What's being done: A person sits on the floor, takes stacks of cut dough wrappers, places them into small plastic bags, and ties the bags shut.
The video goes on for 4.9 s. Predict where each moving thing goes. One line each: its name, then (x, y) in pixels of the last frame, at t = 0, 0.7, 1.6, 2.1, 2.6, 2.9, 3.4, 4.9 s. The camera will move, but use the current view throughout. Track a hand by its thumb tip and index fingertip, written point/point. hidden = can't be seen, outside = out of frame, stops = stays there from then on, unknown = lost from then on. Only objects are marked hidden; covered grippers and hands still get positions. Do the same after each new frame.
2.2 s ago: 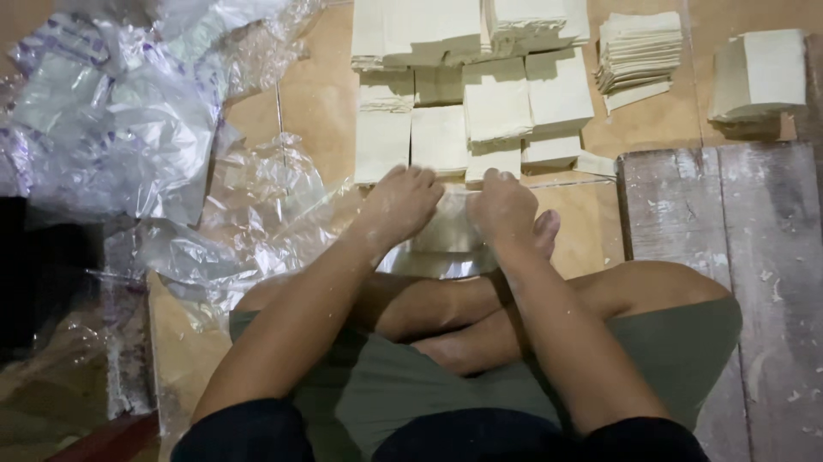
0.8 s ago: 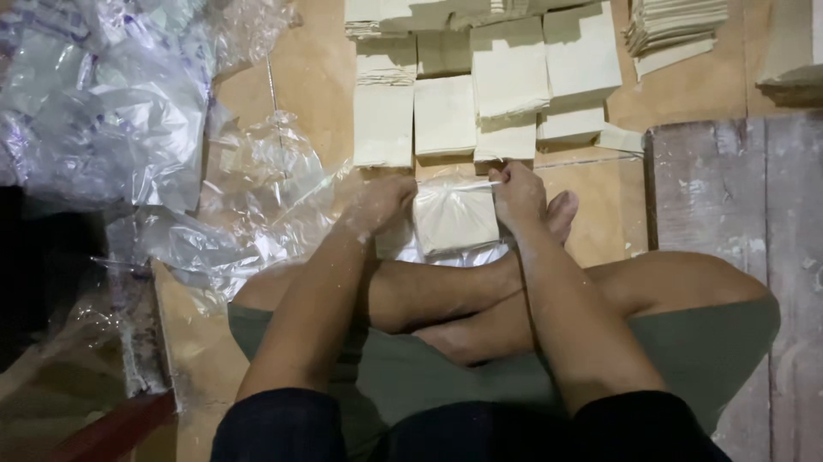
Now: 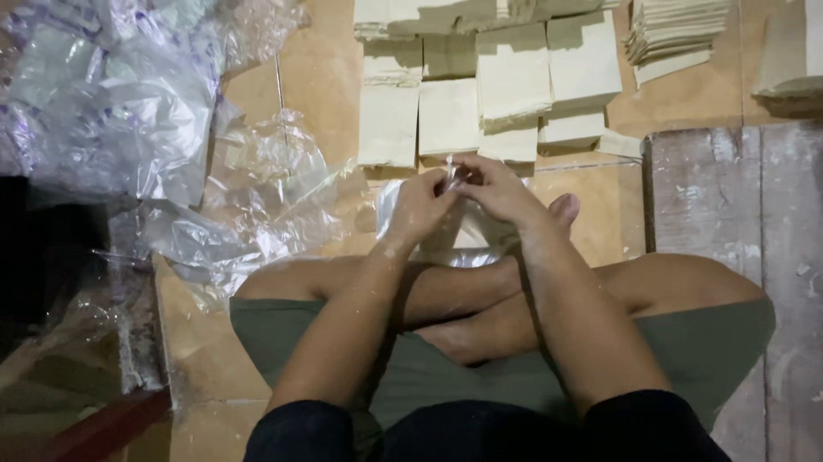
bagged stack of dough wrappers: (460, 226) (451, 220) (455, 215) (456, 198) (465, 202) (474, 203) (458, 212) (458, 212)
small clear plastic bag: hidden hidden hidden hidden hidden hidden (284, 196) (407, 147)
left hand: (461, 198)/(460, 191) (445, 183)/(446, 190) (440, 210)/(416, 190) (430, 190)/(424, 178) (445, 196)/(463, 167) (451, 205)/(464, 164) (300, 214)/(271, 163) (303, 113)/(300, 146)
right hand: (460, 195)/(447, 158) (450, 184)/(448, 173) (476, 191)/(491, 193) (482, 187)/(494, 183) (474, 209)/(498, 177) (477, 215)/(496, 183) (482, 188)/(506, 152) (458, 194)/(467, 201)

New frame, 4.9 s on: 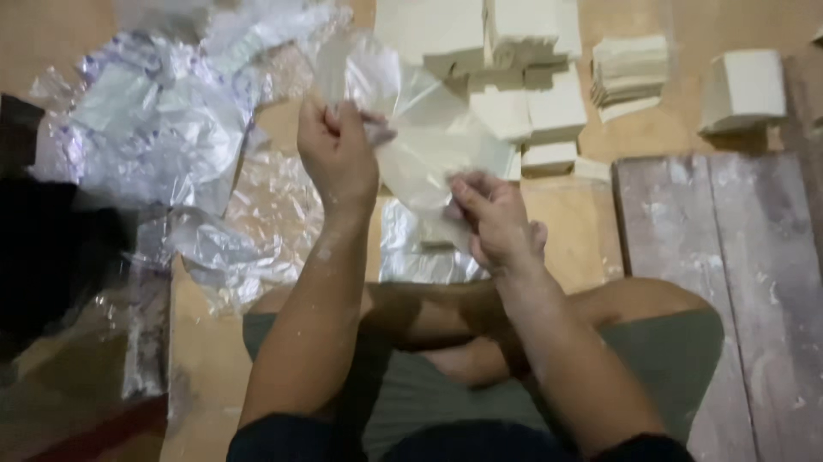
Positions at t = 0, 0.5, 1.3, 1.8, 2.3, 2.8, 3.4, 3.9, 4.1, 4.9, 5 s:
flat stack of plastic bags: (427, 253) (427, 253) (427, 253) (427, 253) (427, 253) (455, 265) (364, 220) (294, 194) stops
small clear plastic bag: (418, 135) (498, 179) (498, 224) (504, 209) (496, 205) (540, 180) (549, 175) (543, 171) (522, 170) (489, 215) (490, 214)
left hand: (347, 104)/(343, 126) (488, 208)/(481, 172) (488, 202)/(488, 210) (495, 199)/(500, 195) (443, 171)/(445, 176) (413, 236)/(405, 234) (334, 195)/(338, 179) (275, 208)/(222, 211) (387, 165)/(364, 150) (408, 146)/(383, 142) (413, 143)/(384, 143)
right hand: (454, 178)/(461, 185) (500, 177)/(493, 209) (489, 192)/(489, 212) (489, 192)/(502, 217) (563, 200)/(557, 189) (589, 176)/(587, 170) (593, 175)/(596, 175) (562, 177)/(585, 202) (534, 181)/(544, 200) (518, 215)/(530, 219) (520, 212)/(528, 218)

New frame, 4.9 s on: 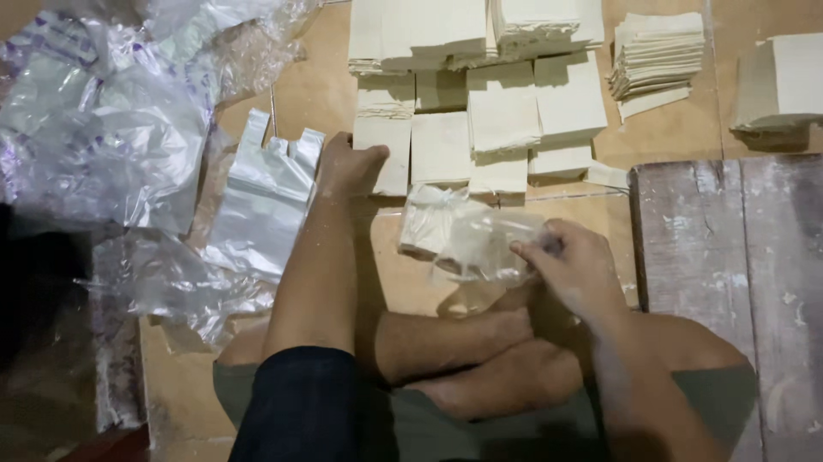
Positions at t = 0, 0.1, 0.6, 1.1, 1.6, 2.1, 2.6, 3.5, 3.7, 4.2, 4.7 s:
small clear plastic bag: (489, 246) (490, 246) (495, 239) (502, 293) (484, 304) (428, 249) (441, 233) (445, 245) (443, 242) (467, 284) (456, 259)
stack of dough wrappers: (382, 157) (380, 155) (376, 165) (449, 254) (482, 262) (435, 232) (447, 216) (445, 241) (442, 240) (466, 289) (456, 263)
left hand: (392, 151)/(362, 143) (397, 149)/(363, 145) (386, 161)/(350, 139) (467, 307)/(406, 245) (476, 304)/(479, 274) (416, 218)/(412, 211) (442, 203)/(410, 192) (387, 240)/(411, 217) (376, 229)/(389, 215) (449, 245)/(473, 234) (456, 224)/(458, 212)
right hand: (523, 250)/(537, 252) (525, 245)/(535, 252) (522, 218)/(524, 226) (504, 220)/(502, 228) (496, 271)/(495, 277) (437, 341)/(450, 352) (453, 284)/(443, 300) (475, 260)/(473, 282) (465, 258)/(469, 281) (470, 246)/(459, 191) (465, 218)/(454, 195)

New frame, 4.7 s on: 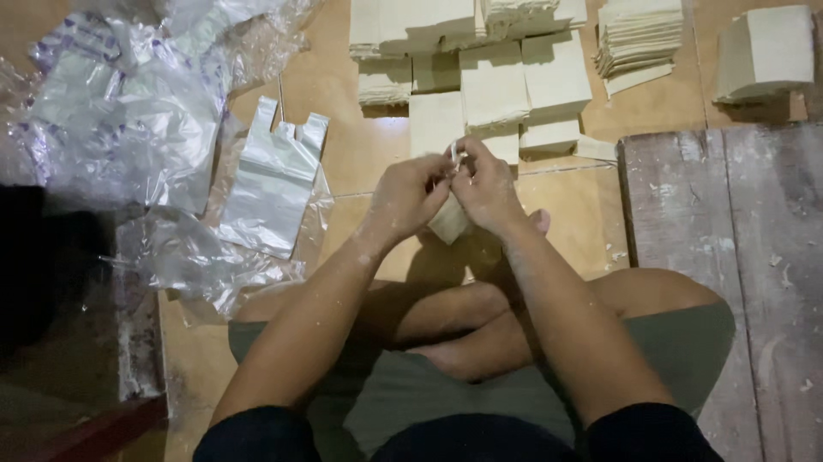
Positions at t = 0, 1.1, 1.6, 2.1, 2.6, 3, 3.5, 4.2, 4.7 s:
small clear plastic bag: (450, 216) (436, 200) (435, 179) (439, 191) (432, 197) (436, 194) (443, 192) (450, 202) (434, 198)
stack of dough wrappers: (450, 221) (436, 205) (435, 182) (439, 197) (432, 202) (436, 197) (442, 197) (450, 205) (434, 201)
left hand: (449, 182)/(450, 171) (428, 179)/(424, 172) (440, 212)/(435, 156) (437, 159)/(435, 141) (428, 166)/(423, 170) (404, 161)/(404, 164) (440, 161)/(454, 157) (437, 158)/(438, 160) (437, 151)/(439, 160)
right hand: (457, 177)/(446, 156) (495, 146)/(493, 137) (452, 176)/(453, 167) (456, 152)/(461, 165) (461, 166)/(460, 175) (475, 165)/(489, 171) (443, 162)/(431, 142) (446, 158)/(441, 137) (443, 162)/(441, 151)

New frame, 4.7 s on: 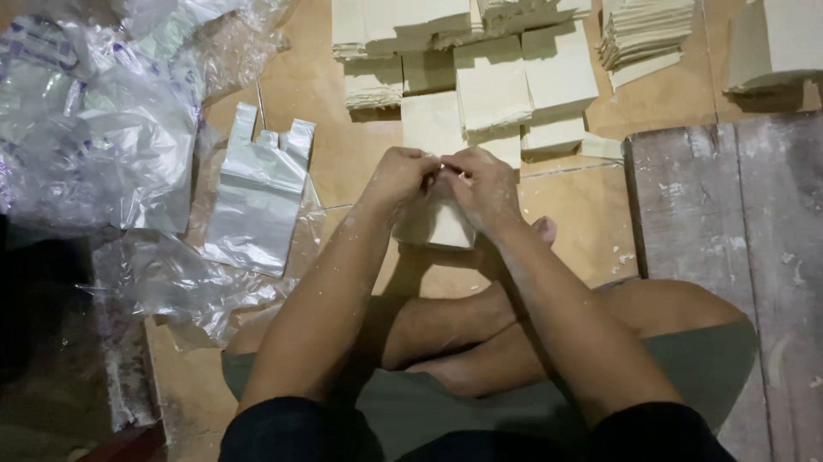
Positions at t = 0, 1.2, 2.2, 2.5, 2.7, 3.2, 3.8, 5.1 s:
small clear plastic bag: hidden hidden (255, 185) (248, 170) (367, 216) (447, 276) (475, 264) (479, 254)
left hand: (437, 164)/(439, 173) (424, 217)/(410, 214) (216, 192)/(211, 190) (182, 200)/(176, 205) (251, 299)/(285, 273) (377, 268)/(379, 270) (443, 261)/(443, 261) (461, 278)/(461, 281)
right hand: (445, 177)/(442, 166) (479, 201)/(488, 195) (434, 236)/(451, 191) (417, 220)/(419, 185) (445, 201)/(401, 200) (470, 244)/(466, 257) (477, 259)/(488, 286) (465, 247)/(498, 272)

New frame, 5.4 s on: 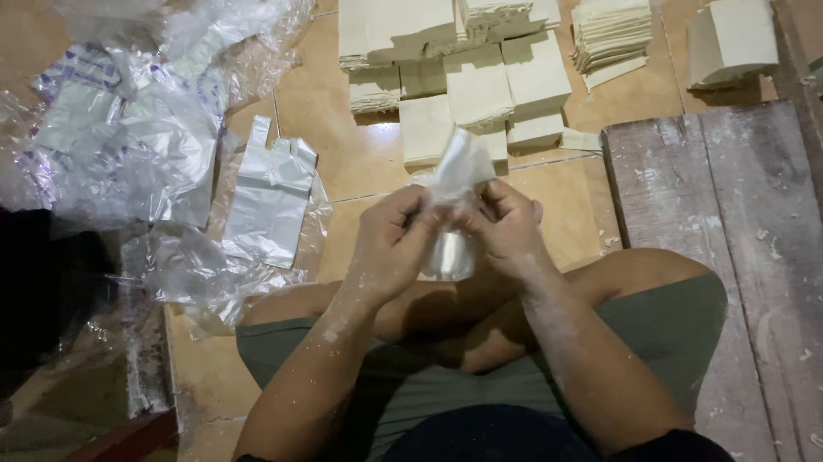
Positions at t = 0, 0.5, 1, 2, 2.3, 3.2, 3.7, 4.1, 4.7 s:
small clear plastic bag: (457, 203) (463, 196) (460, 193) (492, 205) (493, 203) (481, 203) (491, 226) (498, 218) (493, 212)
small clear plastic bag: hidden hidden (394, 149) (314, 174) stops
left hand: (438, 207)/(438, 220) (445, 203)/(440, 218) (362, 165)/(367, 180) (490, 194)/(491, 172) (494, 175)/(496, 180) (478, 187)/(479, 193) (440, 163)/(442, 174) (501, 205)/(495, 198) (480, 189)/(480, 189)
right hand: (453, 206)/(472, 219) (453, 205)/(468, 219) (489, 183)/(511, 213) (499, 164)/(496, 195) (496, 169)/(507, 194) (473, 177)/(487, 197) (492, 187)/(528, 214) (492, 175)/(537, 197) (500, 179)/(533, 177)

